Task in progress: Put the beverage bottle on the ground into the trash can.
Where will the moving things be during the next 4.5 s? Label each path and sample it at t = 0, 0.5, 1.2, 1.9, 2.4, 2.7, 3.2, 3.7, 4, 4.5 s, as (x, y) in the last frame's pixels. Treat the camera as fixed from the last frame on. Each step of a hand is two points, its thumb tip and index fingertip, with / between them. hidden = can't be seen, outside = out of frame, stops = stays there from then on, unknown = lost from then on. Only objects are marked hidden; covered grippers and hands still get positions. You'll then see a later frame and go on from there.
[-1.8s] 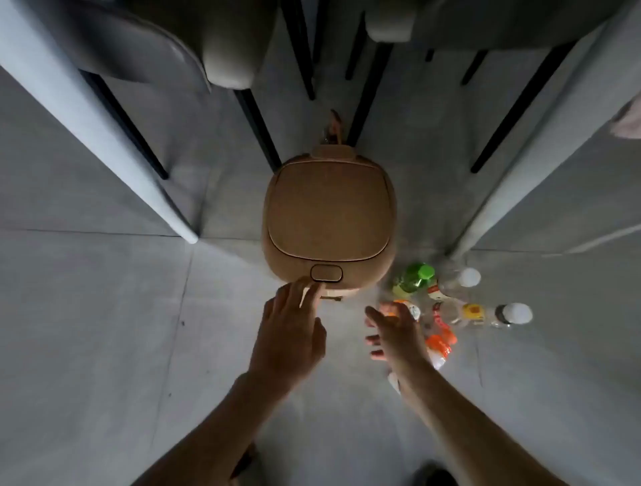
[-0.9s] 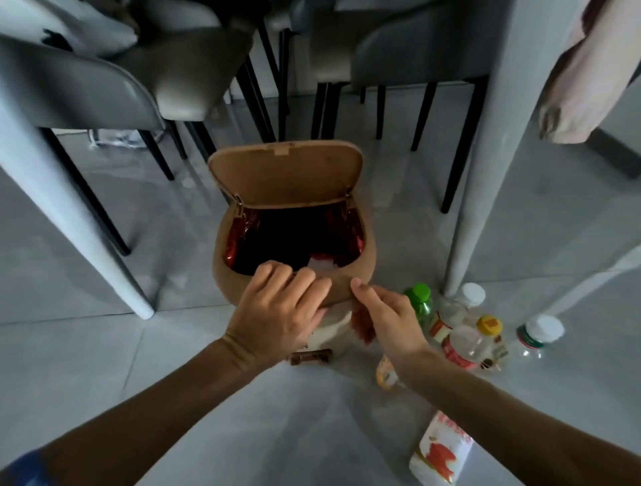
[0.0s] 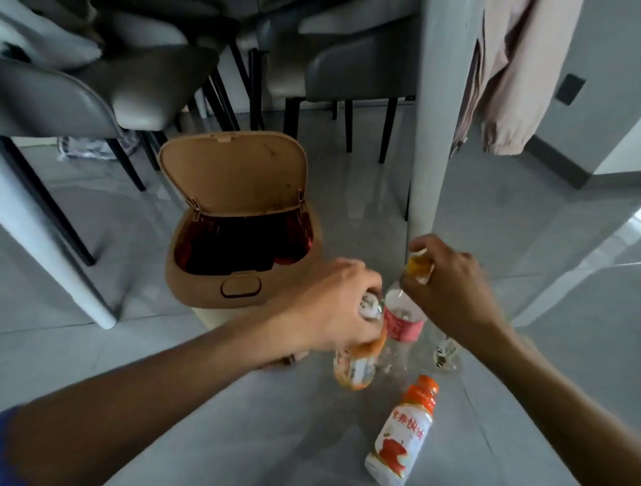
orange drink bottle with white cap: (360, 351) (217, 217) (236, 248) (233, 236) stops
red-label bottle with yellow cap: (404, 316) (268, 197) (278, 257) (280, 249) stops
green tea bottle: (365, 310) (365, 310) (365, 310) (365, 310) (351, 236) (214, 157) (204, 245) (220, 252) stops
C100 bottle with yellow label and white cap: (405, 319) (405, 319) (405, 319) (405, 319) (388, 227) (286, 168) (284, 244) (296, 255) stops
white bottle with orange cap: (403, 433) (403, 433) (403, 433) (403, 433) (403, 433) (403, 433) (403, 433) (403, 433) (403, 433) (373, 372)
left hand: (382, 322)/(371, 309) (232, 184)/(222, 151) (222, 241)/(225, 233) (368, 298)/(385, 273) (380, 191)/(365, 190) (239, 97)/(235, 91) (213, 245)/(212, 225) (265, 221)/(268, 209) (370, 248)/(374, 235) (334, 238)/(338, 230)
right hand: (403, 274)/(410, 253) (268, 158)/(283, 131) (298, 229)/(294, 222) (408, 296)/(403, 272) (387, 186)/(408, 167) (294, 96)/(319, 71) (276, 233)/(281, 216) (317, 232)/(312, 227) (400, 350)/(414, 341) (364, 343)/(389, 321)

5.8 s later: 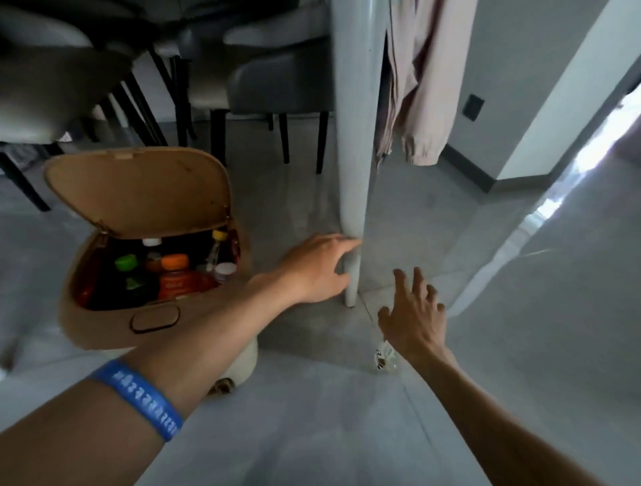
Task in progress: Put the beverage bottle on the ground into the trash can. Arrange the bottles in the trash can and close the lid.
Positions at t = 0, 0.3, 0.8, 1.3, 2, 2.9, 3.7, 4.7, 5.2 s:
brown trash can lid: (142, 191) (142, 191) (142, 191) (142, 191) (142, 191) (142, 191) (142, 191) (142, 191) (123, 198)
white bottle with orange cap: (180, 280) (180, 280) (160, 268) (80, 288) (97, 278) (106, 281) (108, 283) (88, 295) (88, 295)
clear water bottle with large white cap: (388, 356) (360, 322) (159, 202) (145, 266) (170, 272) (187, 275) (203, 281) (185, 273) (185, 273)
left hand: (347, 273)/(358, 236) (302, 243)/(304, 232) (176, 276)/(175, 261) (103, 278)/(121, 256) (132, 270)/(140, 248) (136, 232)/(146, 238) (146, 235)/(160, 229) (138, 257)/(116, 257) (16, 187)/(30, 165)
right hand: (385, 310)/(394, 277) (356, 295)/(373, 272) (210, 164)/(239, 137) (152, 244)/(162, 221) (191, 290)/(196, 273) (178, 267)/(190, 243) (187, 254)/(186, 241) (236, 254)/(243, 244) (163, 195)/(152, 152)

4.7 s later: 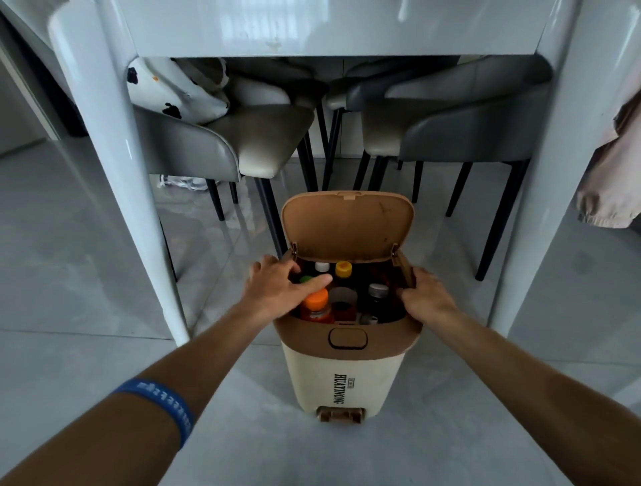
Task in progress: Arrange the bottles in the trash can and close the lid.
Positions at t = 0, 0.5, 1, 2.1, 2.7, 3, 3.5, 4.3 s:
brown trash can lid: (347, 225) (330, 229) (342, 275) (345, 243) (348, 224) stops
green tea bottle: (306, 282) (306, 282) (306, 282) (306, 282) (310, 281) (313, 280) (317, 280) (316, 296)
left hand: (329, 279)/(303, 273) (273, 213)/(277, 197) (302, 300)/(300, 302) (300, 243)/(288, 238) (320, 276)/(316, 278) (315, 281)/(314, 282) (325, 268)/(317, 262) (330, 236)/(314, 195)
right hand: (399, 291)/(402, 282) (372, 233)/(369, 197) (372, 314)/(361, 314) (391, 263)/(404, 252) (343, 286)/(361, 259) (356, 301)/(359, 278) (355, 290)/(366, 265) (381, 216)/(386, 201)

